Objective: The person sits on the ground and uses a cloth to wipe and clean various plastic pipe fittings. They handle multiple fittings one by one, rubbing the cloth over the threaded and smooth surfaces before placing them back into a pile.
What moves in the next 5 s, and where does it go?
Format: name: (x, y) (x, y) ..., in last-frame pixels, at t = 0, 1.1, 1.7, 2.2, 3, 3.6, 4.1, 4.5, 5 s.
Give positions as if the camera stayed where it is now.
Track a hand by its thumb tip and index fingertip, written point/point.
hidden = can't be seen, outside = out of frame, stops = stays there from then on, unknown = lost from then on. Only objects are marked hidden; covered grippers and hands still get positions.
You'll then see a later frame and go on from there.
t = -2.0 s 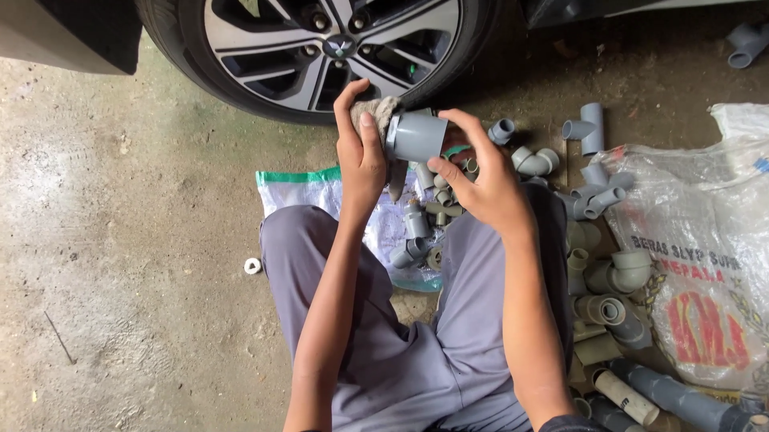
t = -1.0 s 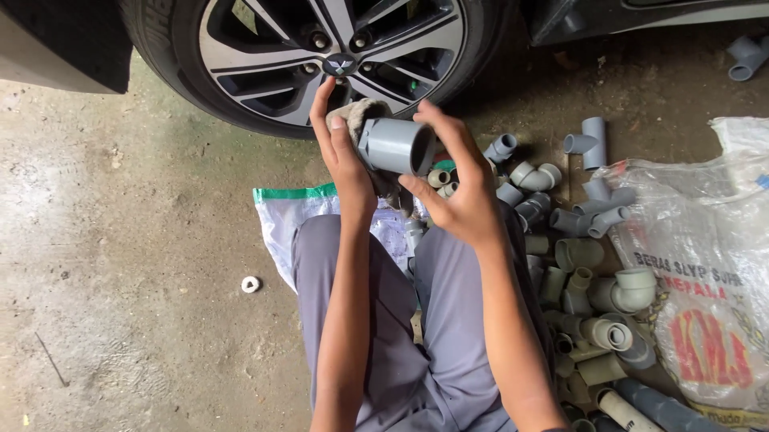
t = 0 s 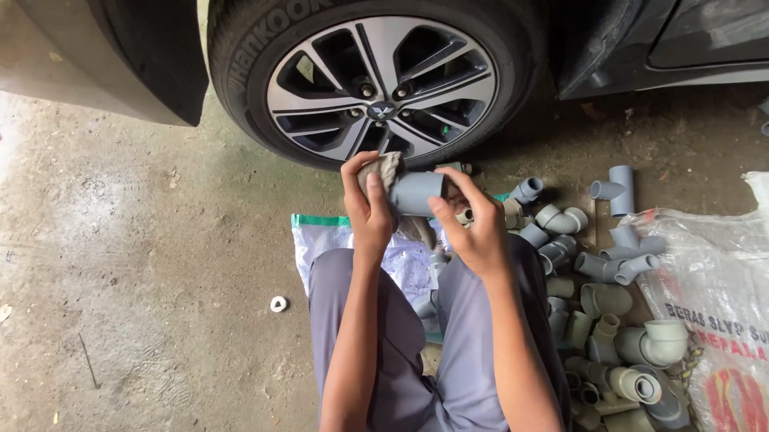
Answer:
dirty beige cloth rag: (382, 170) (362, 193) (343, 188) (352, 193) (389, 208) (382, 209) (382, 210) (404, 237) (402, 219)
grey PVC threaded adapter: (415, 193) (391, 213) (370, 211) (386, 211) (418, 215) (405, 225) (402, 228) (446, 224) (615, 224)
left hand: (369, 173)/(372, 154) (337, 186)/(358, 175) (324, 185)/(341, 175) (330, 190)/(347, 173) (370, 199)/(383, 186) (360, 198)/(379, 186) (368, 199)/(388, 189) (390, 199)/(413, 192) (401, 184)/(404, 181)
right hand: (432, 201)/(436, 173) (404, 239)/(409, 176) (381, 234)/(375, 200) (404, 206)/(407, 193) (438, 217)/(436, 193) (416, 247)/(411, 212) (407, 253)/(411, 205) (468, 250)/(473, 187) (668, 218)/(612, 195)

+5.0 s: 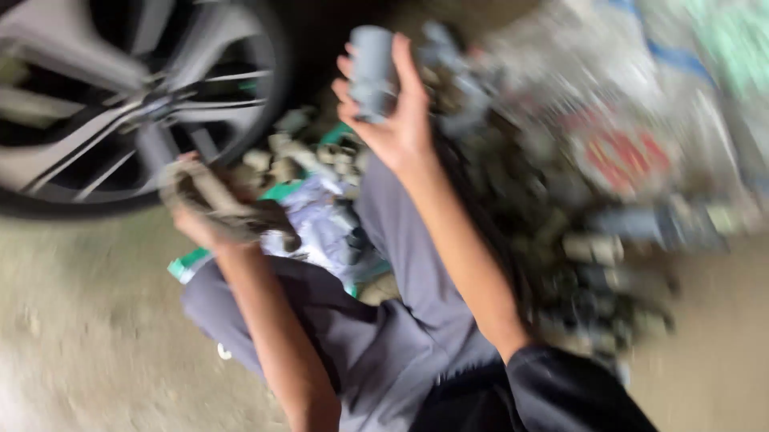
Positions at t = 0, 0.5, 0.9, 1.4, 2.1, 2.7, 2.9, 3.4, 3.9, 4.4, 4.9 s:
dirty beige cloth rag: (216, 202) (310, 135) (343, 171) (303, 196) (217, 248) (157, 249) (170, 232) (201, 206) (192, 204) (172, 173) (146, 205)
grey PVC threaded adapter: (373, 74) (619, 271) (693, 421) (656, 410) hidden hidden hidden hidden hidden hidden hidden
grey PVC threaded adapter: (349, 252) (349, 252) (349, 252) (349, 252) (349, 252) (349, 252) (346, 255) (318, 156) (249, 174) (224, 152) (207, 179)
left hand: (184, 170)/(183, 165) (282, 110)/(294, 120) (323, 138)/(317, 151) unknown
right hand: (403, 38)/(350, 49) (668, 262)/(604, 237) (673, 406)/(715, 420) (636, 398)/(664, 407) (611, 350)/(620, 340) (316, 251)/(312, 221) (334, 255)/(330, 245) (291, 176)/(304, 151) (213, 183)/(218, 155) (184, 131)/(197, 127) (194, 163)/(220, 187)

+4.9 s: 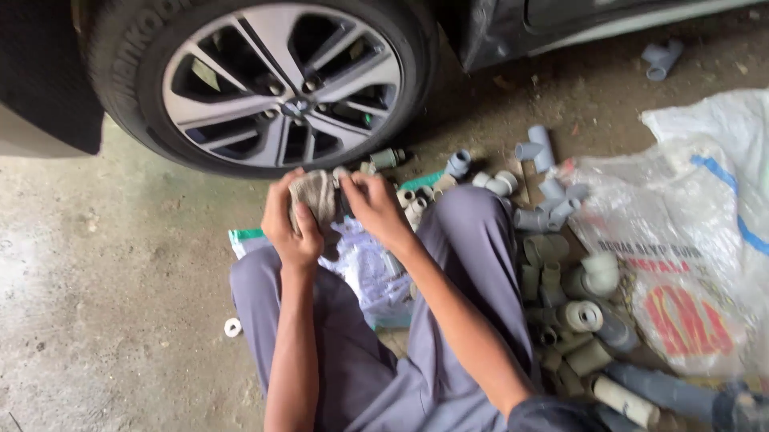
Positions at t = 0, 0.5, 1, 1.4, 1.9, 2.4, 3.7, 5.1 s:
dirty beige cloth rag: (312, 199) (319, 207) (321, 197) (317, 197) (302, 198) (310, 203) (299, 214) (351, 203)
grey PVC threaded adapter: (338, 192) (341, 213) (342, 199) (338, 197) (328, 200) (329, 204) (326, 212) (643, 380)
left hand: (302, 209)/(303, 174) (297, 198)/(311, 185) (305, 180)/(322, 172) (299, 179)/(312, 171) (278, 186)/(297, 183) (280, 190)/(296, 179) (272, 194)/(290, 189) (334, 181)/(345, 178)
right hand: (341, 177)/(347, 203) (342, 207)/(355, 202) (343, 214)/(341, 182) (339, 213)/(337, 180) (319, 204)/(334, 183) (328, 191)/(349, 207) (315, 211)/(340, 211) (627, 387)/(632, 384)

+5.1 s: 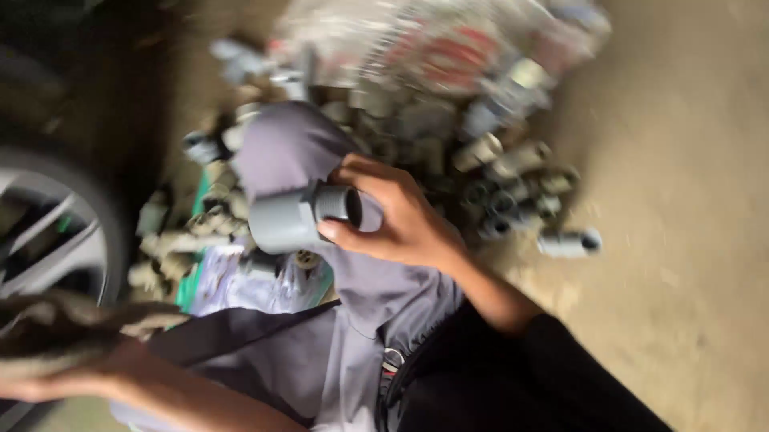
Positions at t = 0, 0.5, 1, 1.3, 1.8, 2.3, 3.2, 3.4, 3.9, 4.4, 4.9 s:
dirty beige cloth rag: (60, 334) (117, 284) (167, 241) (194, 218) (200, 218) (182, 227) (162, 262) (146, 286) (105, 339) (75, 286) (110, 295)
grey PVC threaded adapter: (303, 217) (629, 250) (611, 254) (600, 249) (615, 249) (617, 259) (557, 275) (523, 284) hidden hidden hidden
right hand: (325, 221)/(341, 206) (644, 253)/(635, 247) (594, 259)/(613, 254) (579, 244)/(604, 225) (581, 250)/(621, 234) (587, 255)/(598, 257) (524, 207)/(519, 181) (270, 238)/(236, 219) (134, 337)/(147, 338) (57, 276)/(62, 282) (74, 271)/(100, 278)

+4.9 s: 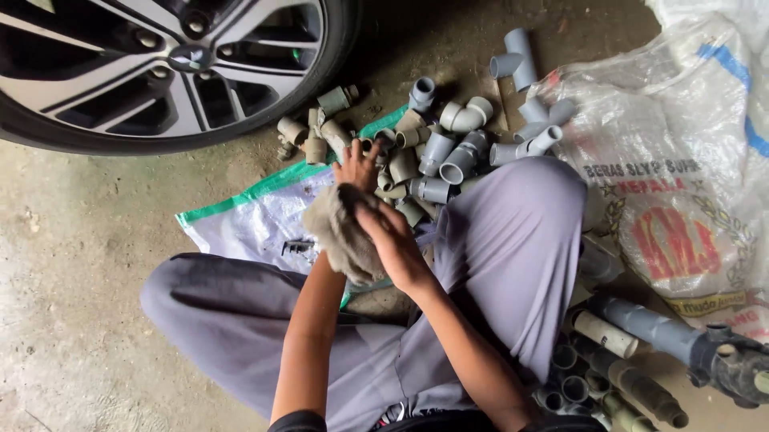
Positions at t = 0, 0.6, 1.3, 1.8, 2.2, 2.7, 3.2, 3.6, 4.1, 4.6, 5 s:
dirty beige cloth rag: (342, 230) (366, 237) (283, 281) (213, 284) (225, 273) (266, 267) (270, 260) (270, 261) (280, 254) (260, 273) (221, 278)
small beige threaded pipe fitting: (377, 146) (282, 165) (272, 286) (207, 268) (225, 264) (241, 263) (253, 265) (246, 263) (254, 260) (236, 276) (194, 280)
left hand: (375, 173)/(376, 149) (298, 176)/(277, 163) (279, 288)/(259, 276) (221, 266)/(204, 252) (242, 260)/(234, 241) (240, 272)/(228, 262) (257, 268)/(245, 259) (250, 275)/(229, 250) (259, 277)/(226, 252) (251, 285)/(222, 266) (213, 281)/(189, 258)
right hand: (350, 200)/(340, 201) (394, 219)/(390, 182) (277, 279)/(266, 257) (226, 287)/(223, 269) (227, 239)/(213, 240) (250, 227)/(256, 250) (270, 226)/(268, 239) (271, 220)/(268, 234) (278, 219)/(274, 232) (247, 234)/(249, 242) (205, 276)/(206, 245)

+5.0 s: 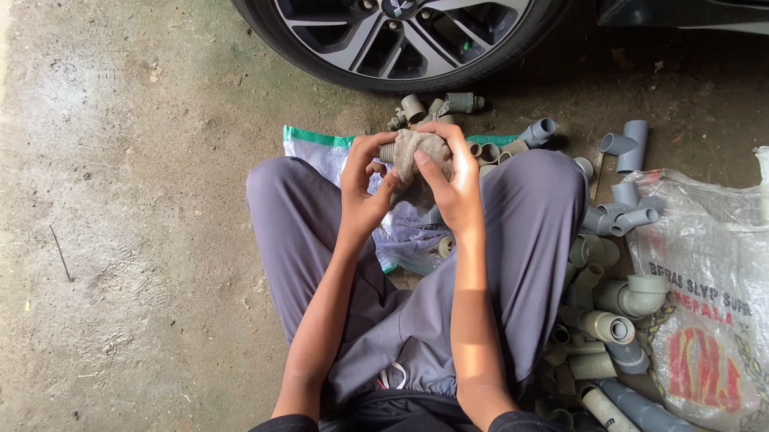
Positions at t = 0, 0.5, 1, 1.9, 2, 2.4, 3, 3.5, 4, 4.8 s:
dirty beige cloth rag: (421, 158) (411, 158) (413, 159) (426, 165) (426, 169) (430, 177) (430, 180) (430, 162) (428, 184) (431, 200)
small beige threaded pipe fitting: (389, 152) (379, 151) (383, 150) (409, 154) (407, 159) (414, 162) (417, 164) (404, 146) (400, 161) (411, 175)
left hand: (398, 162)/(393, 134) (388, 160)/(382, 129) (392, 161)/(386, 131) (403, 160)/(404, 137) (400, 164)/(407, 143) (417, 168)/(418, 142) (405, 167)/(424, 160) (393, 153)/(397, 124) (395, 164)/(396, 142) (399, 176)/(415, 155)
right hand: (420, 148)/(421, 129) (416, 149)/(410, 127) (416, 152)/(408, 127) (450, 131)/(429, 136) (450, 131)/(427, 139) (455, 137)/(432, 145) (446, 142)/(424, 148) (403, 157)/(418, 131) (410, 159)/(416, 154) (431, 171)/(424, 186)

